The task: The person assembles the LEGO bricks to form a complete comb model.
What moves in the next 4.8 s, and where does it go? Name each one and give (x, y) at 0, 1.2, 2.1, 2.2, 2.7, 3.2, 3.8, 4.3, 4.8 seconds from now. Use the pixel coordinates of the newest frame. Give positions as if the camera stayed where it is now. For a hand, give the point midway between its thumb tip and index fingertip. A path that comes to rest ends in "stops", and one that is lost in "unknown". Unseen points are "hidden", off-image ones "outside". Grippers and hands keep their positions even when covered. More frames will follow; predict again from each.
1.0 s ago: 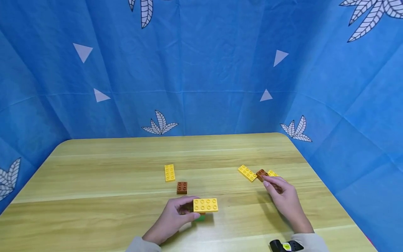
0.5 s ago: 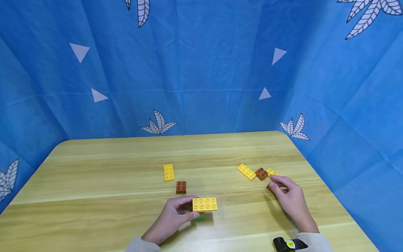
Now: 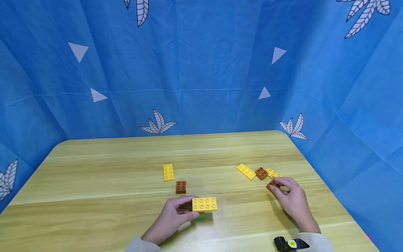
brown 2x2 brick: (273, 185) (273, 185) (273, 184) (273, 183) (266, 180) (255, 178) (241, 179) (234, 180) (226, 182)
right hand: (272, 181) (274, 184) (276, 181) (275, 180) (268, 178) (256, 176) (242, 176) (235, 179) (227, 179)

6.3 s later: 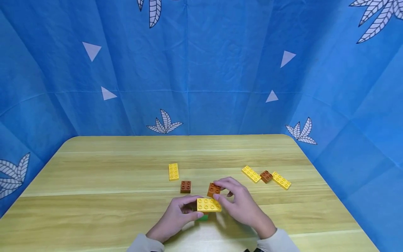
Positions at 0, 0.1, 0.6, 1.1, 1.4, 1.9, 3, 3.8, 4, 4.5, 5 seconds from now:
brown 2x2 brick: (214, 190) (213, 191) (208, 196) (206, 197) (205, 198) (203, 200) stops
left hand: (206, 205) (206, 205) (206, 205) (206, 204) (206, 203) (206, 203) (202, 195) (203, 197) stops
right hand: (214, 189) (213, 189) (208, 194) (206, 195) (204, 196) stops

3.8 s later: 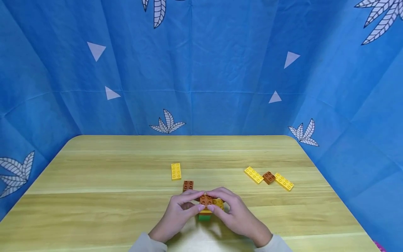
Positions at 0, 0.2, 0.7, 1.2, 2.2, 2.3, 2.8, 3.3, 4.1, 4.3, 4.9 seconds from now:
right hand: (207, 199) (207, 199) (207, 200) (207, 200) (212, 194) (214, 192) (234, 181) (250, 175) (256, 173) stops

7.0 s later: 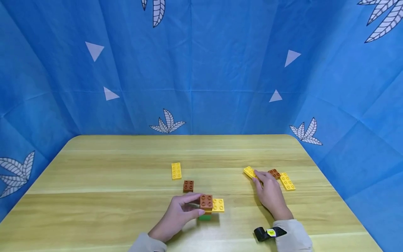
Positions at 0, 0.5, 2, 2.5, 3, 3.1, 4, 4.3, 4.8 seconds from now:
yellow 2x4 plate: (252, 174) (247, 174) (233, 173) (225, 178) (215, 189) (214, 190) (213, 197) stops
right hand: (254, 173) (249, 173) (237, 174) (229, 179) (219, 189) (219, 190) (216, 197) stops

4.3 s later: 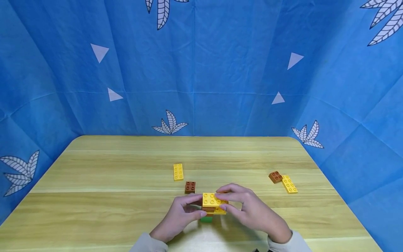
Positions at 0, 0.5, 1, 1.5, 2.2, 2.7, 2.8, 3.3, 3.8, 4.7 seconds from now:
right hand: (218, 200) (218, 201) (218, 201) (219, 199) (218, 200) (218, 200) (218, 200) (218, 201) (218, 202) (213, 207)

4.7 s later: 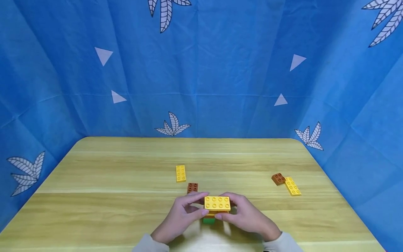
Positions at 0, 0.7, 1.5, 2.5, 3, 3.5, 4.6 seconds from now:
brown 2x2 brick: (193, 188) (193, 188) (193, 188) (193, 189) (193, 189) (197, 185) (211, 195)
left hand: (210, 200) (197, 188) (192, 189) (194, 187) (194, 188) (197, 184) (211, 194)

